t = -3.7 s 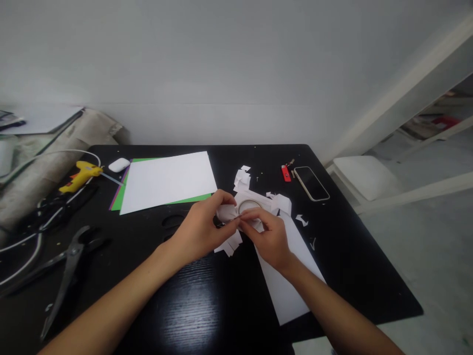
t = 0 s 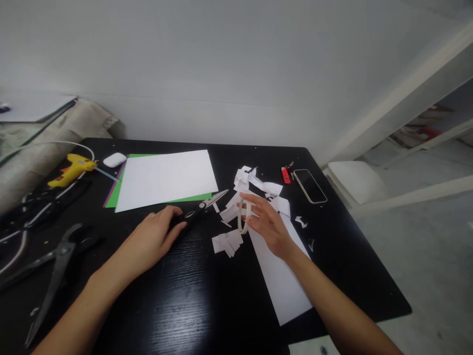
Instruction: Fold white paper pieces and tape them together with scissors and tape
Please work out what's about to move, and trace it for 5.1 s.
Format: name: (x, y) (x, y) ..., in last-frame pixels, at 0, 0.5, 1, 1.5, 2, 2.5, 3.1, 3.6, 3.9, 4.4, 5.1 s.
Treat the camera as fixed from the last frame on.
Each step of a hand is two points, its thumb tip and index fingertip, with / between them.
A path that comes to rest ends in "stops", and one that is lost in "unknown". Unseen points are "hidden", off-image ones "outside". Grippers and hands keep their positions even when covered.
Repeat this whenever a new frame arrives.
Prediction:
black-handled scissors: (202, 206) (202, 208) (196, 210) (186, 210) (192, 213) (194, 216) (222, 231) (207, 217) (208, 223) (209, 225) (201, 217)
roll of white tape: (243, 217) (240, 219) (235, 227) (226, 256) (215, 258) (221, 249) (253, 210) (248, 216) (246, 220) (246, 223) (249, 213)
left hand: (185, 223)/(182, 217) (202, 230)/(191, 232) (208, 230)/(198, 231) (214, 238)/(206, 228) (213, 235)/(205, 230) (213, 235)/(204, 228) (226, 252)/(210, 242) (203, 239)/(190, 235) (195, 239)/(189, 236) (187, 239)/(188, 237) (184, 230)/(180, 225)
right hand: (247, 218)/(242, 197) (247, 219)/(244, 209) (244, 226)/(245, 215) (233, 245)/(220, 231) (231, 277)/(219, 226) (230, 257)/(221, 219) (247, 217)/(252, 191) (243, 232)/(244, 200) (241, 235)/(239, 205) (243, 237)/(237, 209) (245, 227)/(246, 196)

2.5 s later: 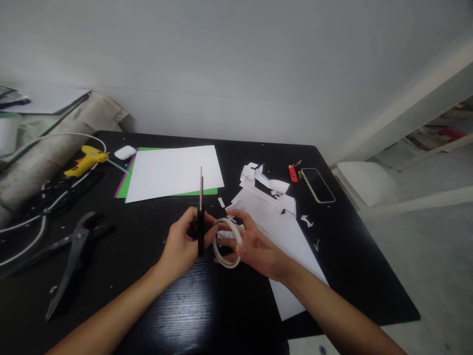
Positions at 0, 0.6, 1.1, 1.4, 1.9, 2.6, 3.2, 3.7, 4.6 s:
black-handled scissors: (201, 209) (227, 225) (213, 210) (213, 217) (215, 219) (207, 211) stops
roll of white tape: (227, 243) (260, 206) (254, 211) (252, 216) (252, 218) (255, 208) (246, 222) (235, 230) (203, 214)
left hand: (218, 228)/(210, 222) (230, 246)/(215, 235) (208, 232)/(195, 228) (201, 232)/(195, 228) (193, 231)/(194, 229) (190, 223)/(186, 218) (189, 225)/(187, 216) (213, 226)/(214, 228) (194, 208)/(189, 225)
right hand: (236, 251)/(227, 214) (253, 213)/(258, 187) (248, 228)/(251, 196) (247, 230)/(245, 200) (248, 232)/(244, 205) (250, 223)/(252, 192) (238, 246)/(242, 200) (221, 257)/(236, 208) (241, 233)/(232, 229)

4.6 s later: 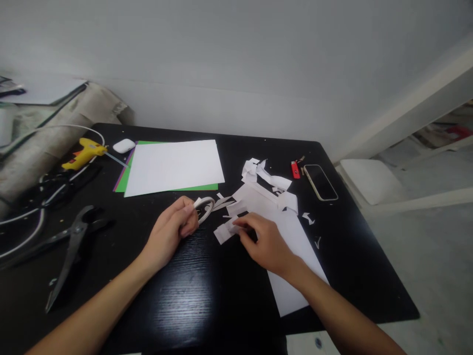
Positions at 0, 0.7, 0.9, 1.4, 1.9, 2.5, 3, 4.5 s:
roll of white tape: (202, 210) (214, 213) (211, 217) (210, 225) (210, 222) (213, 227) (211, 226) (208, 228)
left hand: (193, 203)/(188, 220) (210, 219)/(207, 228) (213, 224)/(209, 231) (224, 237)/(217, 242) (219, 234)/(218, 236) (223, 238)/(223, 237) stops
right hand: (241, 229)/(232, 225) (234, 227)/(239, 214) (235, 223)/(240, 217) (233, 225)/(233, 222) (238, 220)/(237, 217) (233, 225)/(229, 223) stops

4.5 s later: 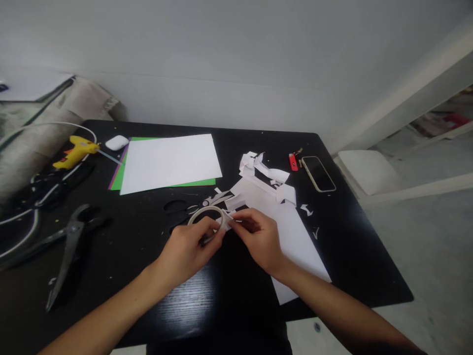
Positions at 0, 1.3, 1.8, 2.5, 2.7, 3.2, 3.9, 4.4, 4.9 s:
roll of white tape: (207, 223) (211, 218) (211, 221) (208, 224) (205, 225) (205, 231) (205, 232) (207, 241) (203, 254)
left hand: (222, 232)/(220, 233) (221, 230)/(221, 221) (218, 225)/(219, 223) (218, 223)/(219, 224) (215, 221)/(218, 223) (223, 230)/(221, 234) (219, 227)/(219, 230) (228, 230)/(223, 234) (225, 226)/(219, 232)
right hand: (230, 221)/(231, 218) (235, 220)/(231, 221) (234, 223)/(228, 225) (237, 221)/(228, 218) (240, 215)/(234, 211) (230, 220)/(237, 213) stops

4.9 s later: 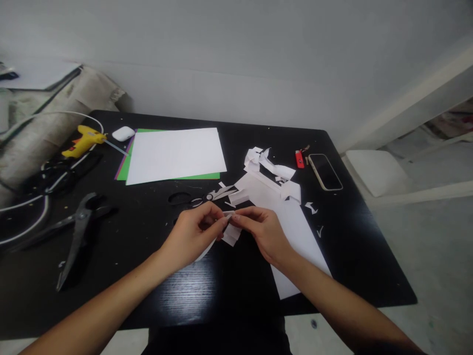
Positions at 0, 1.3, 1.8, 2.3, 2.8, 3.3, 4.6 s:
left hand: (228, 219)/(222, 225) (226, 218)/(221, 226) (226, 218)/(222, 225) (225, 217)/(221, 224) (226, 220)/(222, 225) (228, 223)/(221, 212) (232, 223)/(224, 232)

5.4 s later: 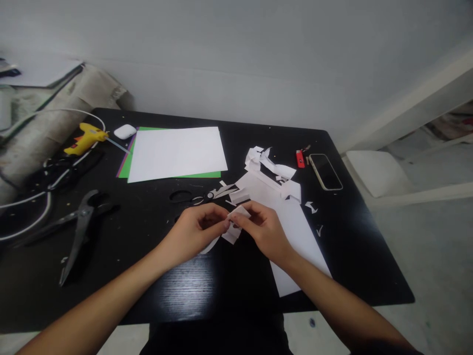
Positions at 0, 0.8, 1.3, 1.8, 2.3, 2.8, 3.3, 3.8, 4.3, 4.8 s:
black-handled scissors: (211, 194) (211, 194) (209, 195) (192, 196) (218, 282) (226, 268) (226, 256) (223, 254) (223, 251) (224, 249)
roll of white tape: (211, 242) (217, 234) (218, 234) (217, 236) (218, 223) (220, 219) (217, 221) (229, 213) stops
small folded white paper piece: (239, 215) (241, 214) (241, 214) (243, 214) (249, 215) (249, 225) (247, 227) (246, 230) (249, 230) (250, 229)
left hand: (232, 222)/(231, 222) (190, 201)/(188, 193) (189, 213)/(184, 204) (191, 221)/(183, 220) (223, 327)/(218, 317) (227, 300)/(213, 318) (221, 285)/(214, 293) (211, 280)/(206, 288) (208, 277)/(205, 277) (208, 275)/(206, 273)
right hand: (230, 215)/(232, 217) (233, 213)/(235, 211) (233, 213)/(237, 212) (238, 206)/(239, 212) (248, 208)/(244, 205) (252, 219)/(256, 223) (243, 225)/(243, 227) (248, 223)/(238, 228) (247, 222)/(238, 230) (247, 220)/(241, 230)

